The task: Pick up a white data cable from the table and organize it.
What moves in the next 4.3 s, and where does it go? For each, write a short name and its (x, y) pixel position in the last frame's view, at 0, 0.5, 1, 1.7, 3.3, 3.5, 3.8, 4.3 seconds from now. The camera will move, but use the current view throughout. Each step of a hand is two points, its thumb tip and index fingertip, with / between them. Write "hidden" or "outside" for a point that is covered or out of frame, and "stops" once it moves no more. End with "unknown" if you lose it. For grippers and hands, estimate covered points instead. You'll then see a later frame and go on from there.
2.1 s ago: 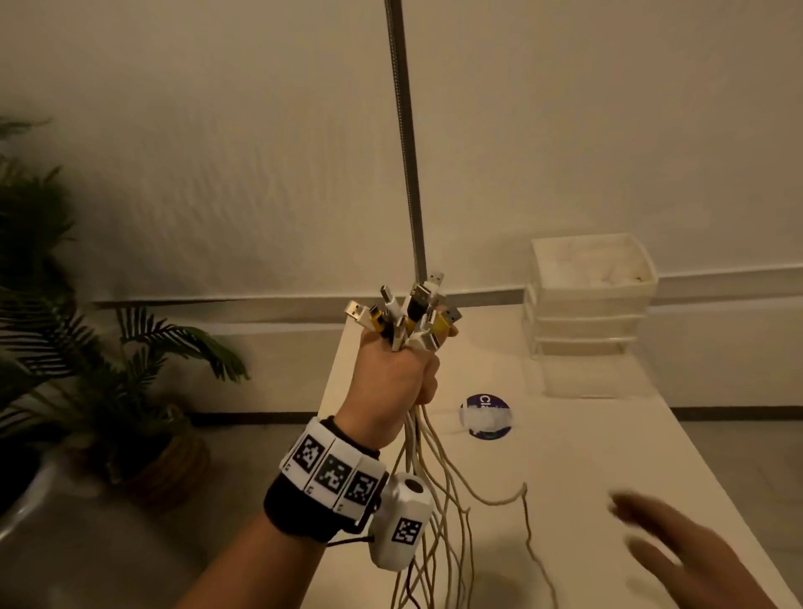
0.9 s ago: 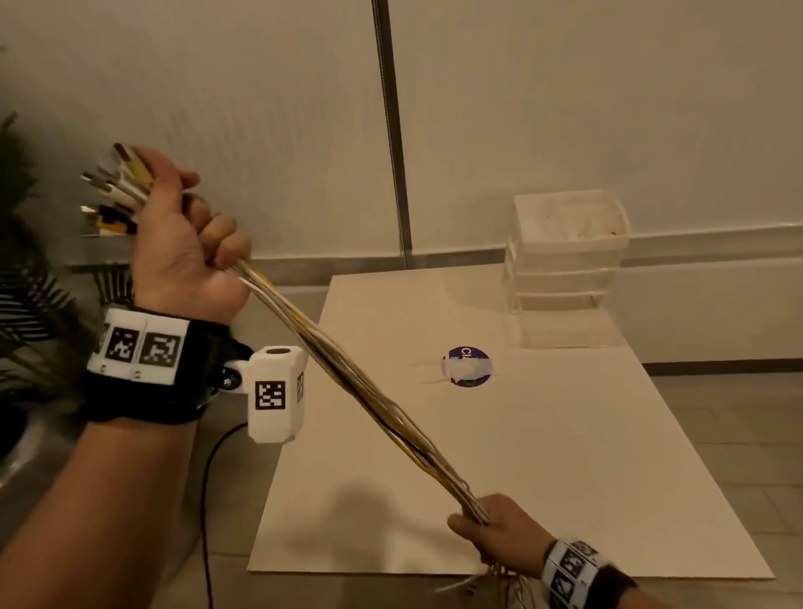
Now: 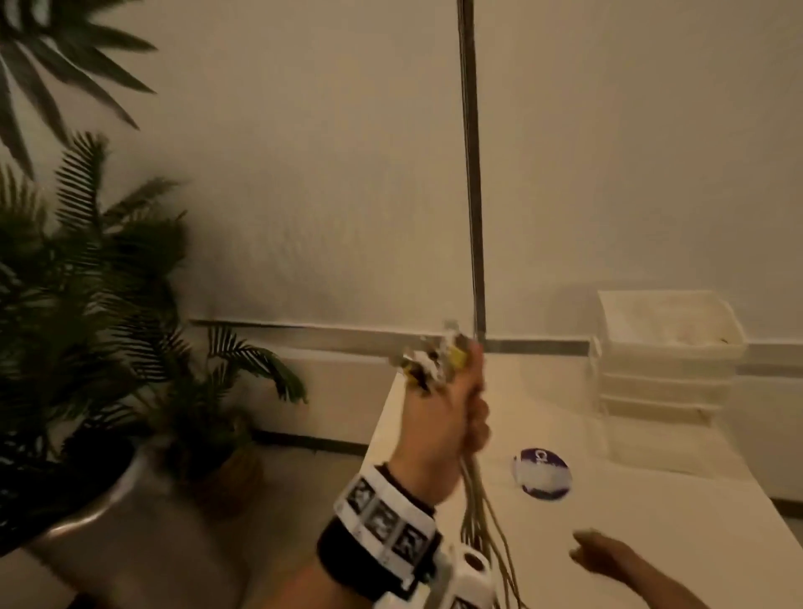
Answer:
bundle of white, yellow and black data cables: (467, 458) (572, 428) (684, 533) (623, 410) (673, 416) (669, 414) (657, 422) (664, 427)
left hand: (489, 354)/(480, 370) (563, 402)/(538, 380) (578, 518)/(611, 401) (568, 377)/(550, 382) (632, 408)/(661, 415) (631, 405)/(664, 415) (633, 394)/(680, 410) (634, 414)/(702, 425)

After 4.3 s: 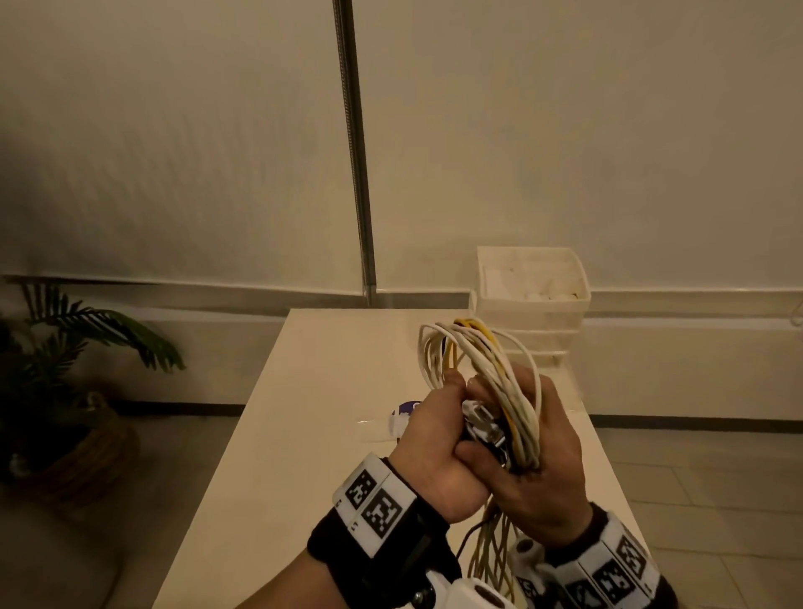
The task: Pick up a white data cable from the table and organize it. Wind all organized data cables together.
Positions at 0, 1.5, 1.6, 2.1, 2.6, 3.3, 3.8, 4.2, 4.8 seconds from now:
bundle of white, yellow and black data cables: (484, 399) (498, 411) (492, 426) (440, 460) (457, 414) (466, 380) (464, 382) (463, 359) (490, 325)
left hand: (468, 383)/(521, 392) (505, 467)/(494, 387) (491, 461)/(489, 410) (466, 427)/(486, 387) (443, 401)/(441, 380) (448, 358)/(445, 365) (447, 345)/(444, 349) (441, 314)/(439, 319) (455, 318)/(457, 334)
right hand: (469, 437)/(476, 377) (485, 385)/(482, 400) (483, 387)/(473, 405) (463, 428)/(443, 342) (480, 392)/(473, 387) (483, 356)/(483, 353) (474, 380)/(479, 366) (474, 335)/(469, 332) (516, 282)/(511, 293)

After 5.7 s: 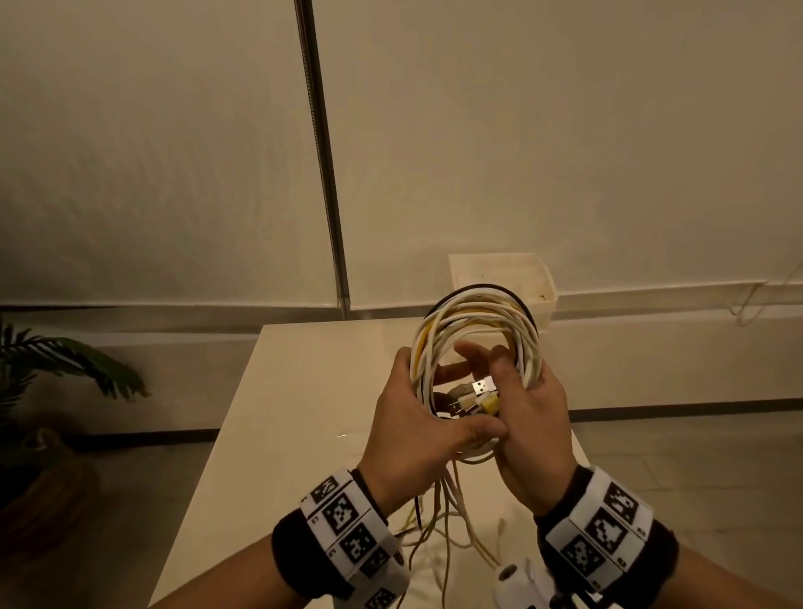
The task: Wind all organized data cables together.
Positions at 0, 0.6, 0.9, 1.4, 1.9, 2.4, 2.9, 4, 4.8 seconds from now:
bundle of white, yellow and black data cables: (476, 374) (478, 381) (472, 381) (475, 389) (483, 363) (473, 351) (451, 358) (447, 411) (450, 423)
left hand: (504, 430)/(453, 350) (495, 429)/(486, 376) (481, 413)/(476, 374) (476, 421)/(467, 393) (469, 386)/(463, 349) (491, 391)/(471, 358) (438, 331)/(447, 342) (487, 347)/(451, 324) (482, 411)/(451, 288)
right hand: (501, 346)/(486, 330) (500, 354)/(479, 332) (484, 363)/(469, 341) (481, 371)/(478, 349) (503, 330)/(513, 315) (501, 335)/(506, 317) (467, 354)/(463, 350) (453, 436)/(436, 299) (443, 389)/(452, 373)

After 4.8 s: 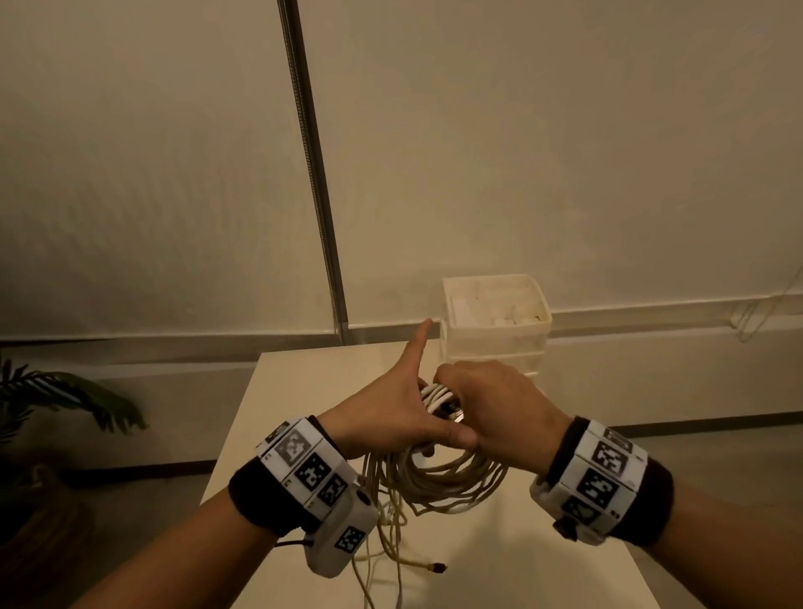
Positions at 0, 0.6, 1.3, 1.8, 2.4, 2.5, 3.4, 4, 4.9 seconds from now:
bundle of white, yellow and black data cables: (439, 455) (439, 433) (440, 385) (439, 398) (440, 366) (441, 369) (449, 393) (454, 361) (442, 354)
left hand: (470, 442)/(437, 318) (445, 408)/(451, 375) (430, 383)/(423, 367) (427, 363)/(424, 357) (425, 351)/(428, 342) (423, 346)/(424, 329) (440, 388)/(450, 353) (384, 368)/(425, 358) (453, 370)/(425, 326)
right hand: (431, 420)/(440, 403) (431, 429)/(414, 348) (452, 359)/(454, 351) (431, 394)/(431, 316) (464, 332)/(456, 312) (465, 336)/(460, 315) (452, 354)/(429, 334) (468, 316)/(455, 311) (474, 338)/(463, 318)

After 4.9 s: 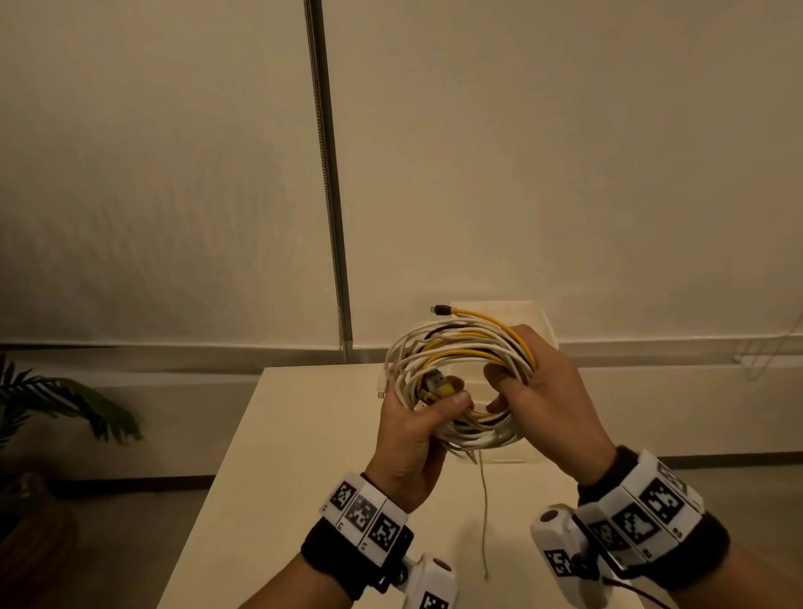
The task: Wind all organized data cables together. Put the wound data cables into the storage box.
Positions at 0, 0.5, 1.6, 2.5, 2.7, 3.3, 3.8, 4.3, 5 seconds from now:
bundle of white, yellow and black data cables: (459, 380) (470, 393) (464, 397) (459, 411) (457, 421) (452, 459) (453, 451) (469, 392) (441, 381)
left hand: (471, 397)/(442, 351) (461, 402)/(444, 339) (472, 415)/(429, 353) (452, 404)/(458, 365) (446, 410)/(448, 384) (462, 444)/(459, 416) (454, 437)/(453, 369) (448, 387)/(441, 369) (432, 362)/(416, 353)
right hand: (492, 366)/(482, 346) (474, 395)/(484, 362) (490, 392)/(478, 366) (467, 422)/(471, 350) (462, 424)/(457, 363) (461, 468)/(437, 431) (471, 454)/(458, 436) (481, 395)/(471, 378) (448, 404)/(449, 370)

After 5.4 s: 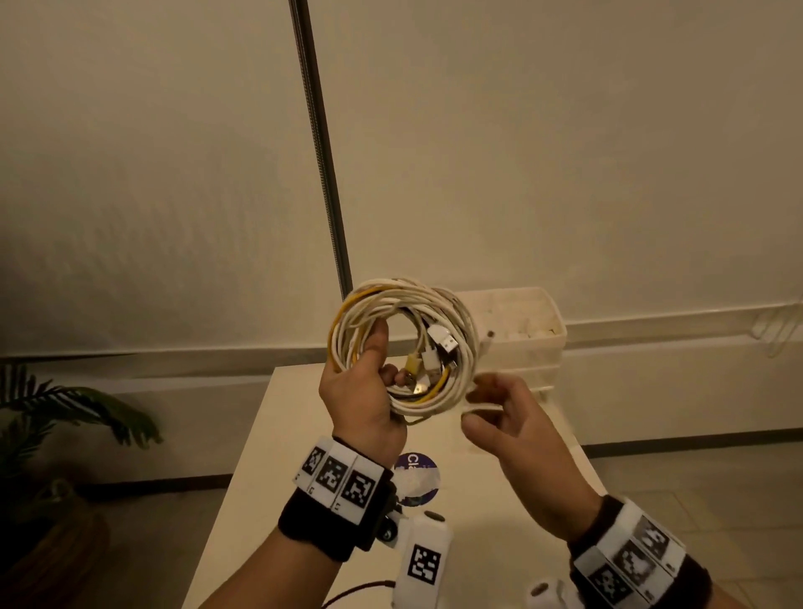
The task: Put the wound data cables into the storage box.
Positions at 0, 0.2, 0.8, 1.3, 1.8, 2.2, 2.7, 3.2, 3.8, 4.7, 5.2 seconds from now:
bundle of white, yellow and black data cables: (403, 348) (401, 334) (422, 384) (458, 468) (539, 463) (529, 415) (511, 419) (510, 416) stops
left hand: (386, 329)/(372, 327) (385, 313)/(370, 324) (403, 362)/(397, 356) (407, 431)/(432, 445) (495, 440)/(515, 452) (496, 402)/(511, 414) (479, 407)/(480, 418) (493, 405)/(480, 404) (492, 427)/(483, 399) (470, 401)/(462, 396) (485, 437)/(459, 387)
right hand: (464, 426)/(466, 388) (418, 459)/(405, 458) (431, 394)/(441, 354) (467, 473)/(469, 449) (549, 467)/(548, 457) (537, 414)/(537, 416) (512, 410)/(520, 416) (516, 407)/(536, 412) (521, 412)/(527, 397) (551, 397)/(551, 394) (562, 426)/(551, 378)

